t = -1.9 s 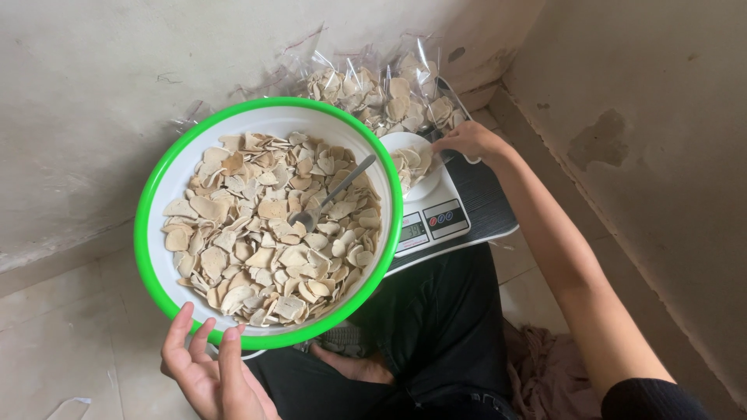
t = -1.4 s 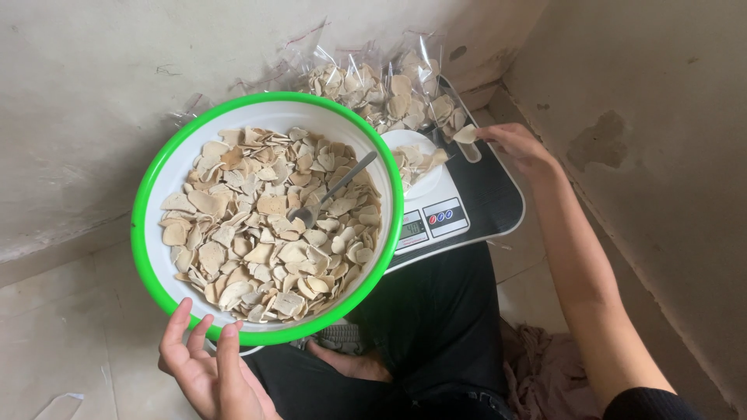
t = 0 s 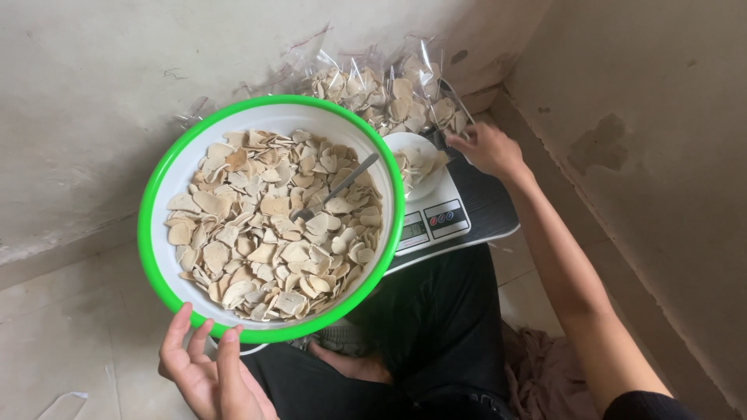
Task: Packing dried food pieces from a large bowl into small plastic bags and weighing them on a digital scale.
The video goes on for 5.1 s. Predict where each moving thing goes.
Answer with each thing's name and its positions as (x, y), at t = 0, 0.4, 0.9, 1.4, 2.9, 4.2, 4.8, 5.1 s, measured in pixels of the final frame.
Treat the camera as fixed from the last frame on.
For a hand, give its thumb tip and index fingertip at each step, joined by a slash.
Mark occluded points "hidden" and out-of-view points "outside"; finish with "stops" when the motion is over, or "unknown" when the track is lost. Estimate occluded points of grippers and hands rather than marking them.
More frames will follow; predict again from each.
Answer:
clear plastic bag filled with dried slices: (418, 165) (417, 159) (428, 134) (278, 230) (316, 244) (417, 169) stops
left hand: (235, 337)/(189, 312) (234, 336)/(189, 310) (285, 296)/(251, 258) (299, 264)/(283, 241) (331, 271)/(313, 226) (276, 320)/(255, 282) (270, 336)/(255, 298) (270, 337)/(255, 300)
right hand: (449, 140)/(466, 141) (449, 142)/(449, 147) (467, 99)/(463, 105) (330, 191)/(311, 171) (347, 239)/(341, 231) (458, 167)/(453, 182) (515, 187)/(499, 196) (509, 191)/(496, 197)

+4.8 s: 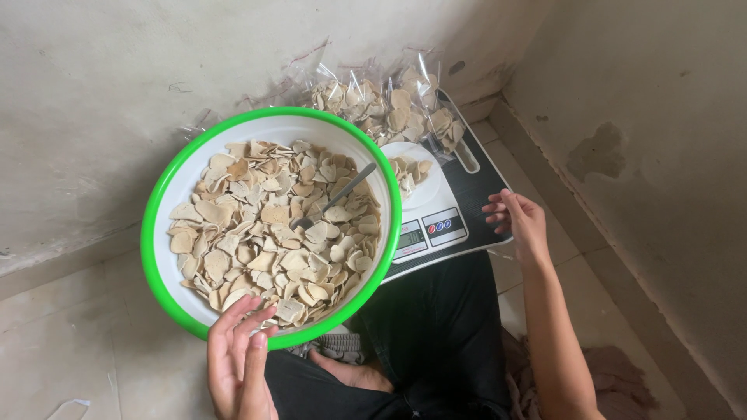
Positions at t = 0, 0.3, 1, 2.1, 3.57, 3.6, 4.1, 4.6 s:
clear plastic bag filled with dried slices: (410, 174) (410, 174) (410, 177) (431, 291) (382, 73) stops
left hand: (262, 339)/(247, 302) (262, 340)/(248, 304) (261, 343)/(246, 308) (447, 331)/(398, 271) (348, 308)/(314, 274) (348, 308)/(314, 274) (316, 335)/(301, 309) (344, 356)/(345, 347)
right hand: (506, 191)/(491, 200) (500, 195)/(488, 201) (436, 171)/(443, 183) (475, 314)/(461, 250) (396, 64)/(404, 60) (396, 64)/(405, 56) (440, 112)/(432, 100) (389, 419)/(393, 419)

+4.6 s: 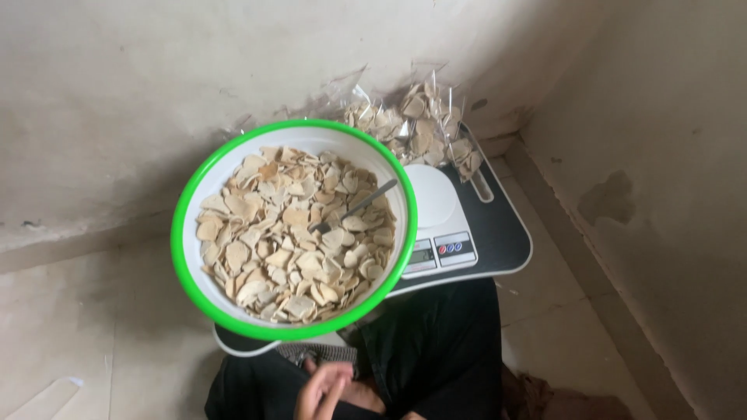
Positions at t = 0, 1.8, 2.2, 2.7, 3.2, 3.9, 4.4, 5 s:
small clear plastic bag: hidden hidden (370, 363) (359, 377) (354, 354) (273, 218) (264, 220) (279, 214)
left hand: (350, 362)/(352, 353) (342, 358)/(329, 339) (349, 377)/(348, 360) (318, 389)/(313, 380) (320, 279)/(320, 276) (279, 188)/(289, 174) (168, 241)/(215, 145) (313, 254)/(264, 183)
right hand: outside (399, 395)/(398, 392) (378, 370)/(374, 352) (395, 372)/(395, 375) (334, 318)/(315, 283) (324, 211)/(278, 200) (352, 194)/(266, 185) (332, 190)/(289, 169)

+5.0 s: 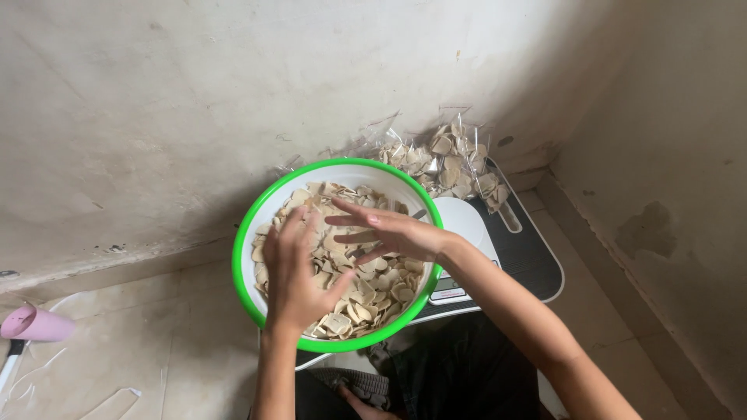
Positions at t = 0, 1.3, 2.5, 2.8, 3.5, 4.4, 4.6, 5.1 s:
small clear plastic bag: (323, 233) (335, 222) (314, 217) (318, 215) (320, 218) (310, 217) (310, 221) (307, 224)
metal spoon: (412, 218) (412, 218) (412, 218) (412, 218) (381, 238) (370, 261) (380, 237) (379, 244)
left hand: (348, 267)/(314, 209) (342, 237)/(325, 195) (318, 236)/(288, 196) (320, 237)/(293, 197) (319, 240)/(293, 198) (318, 242)/(288, 202) stops
right hand: (364, 213)/(331, 199) (349, 211)/(348, 204) (398, 312)/(387, 324) unknown

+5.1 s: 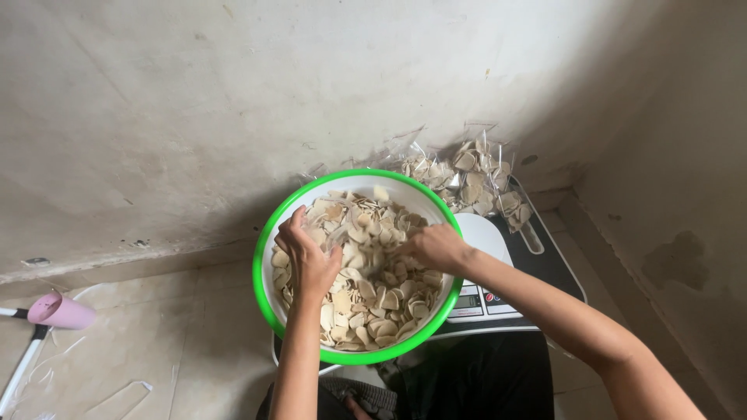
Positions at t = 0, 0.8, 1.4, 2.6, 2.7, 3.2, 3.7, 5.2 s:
metal spoon: (397, 253) (377, 243) (398, 232) (387, 252) (387, 250) (387, 258) (378, 229) (393, 256)
left hand: (334, 247)/(305, 207) (334, 248)/(303, 206) (334, 246)/(304, 207) (337, 246)/(308, 205) (337, 246)/(308, 205) (337, 245)/(307, 206) (348, 239)/(307, 202) (347, 248)/(312, 207)
right hand: (410, 254)/(408, 259) (391, 248)/(389, 251) (407, 221)/(415, 225) (403, 250)/(391, 250) (405, 252)/(390, 251) (407, 256)/(394, 258) (398, 216)/(384, 223) (409, 253)/(397, 256)

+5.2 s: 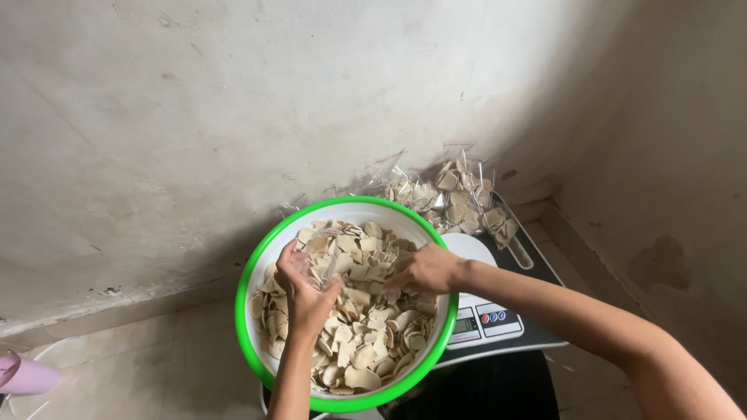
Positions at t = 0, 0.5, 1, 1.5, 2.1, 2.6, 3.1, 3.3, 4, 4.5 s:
metal spoon: (385, 288) (381, 300) (351, 215) (386, 200) (382, 278) (376, 289) (357, 219) (343, 211) (385, 259) (373, 306)
right hand: (401, 283)/(388, 286) (404, 293)/(391, 298) (380, 210)/(361, 209) (401, 196)/(394, 200) (393, 277)/(392, 278) (400, 278)/(385, 282) (385, 206)/(370, 213) (373, 207)/(357, 204) (396, 260)/(380, 265) (395, 299)/(381, 301)

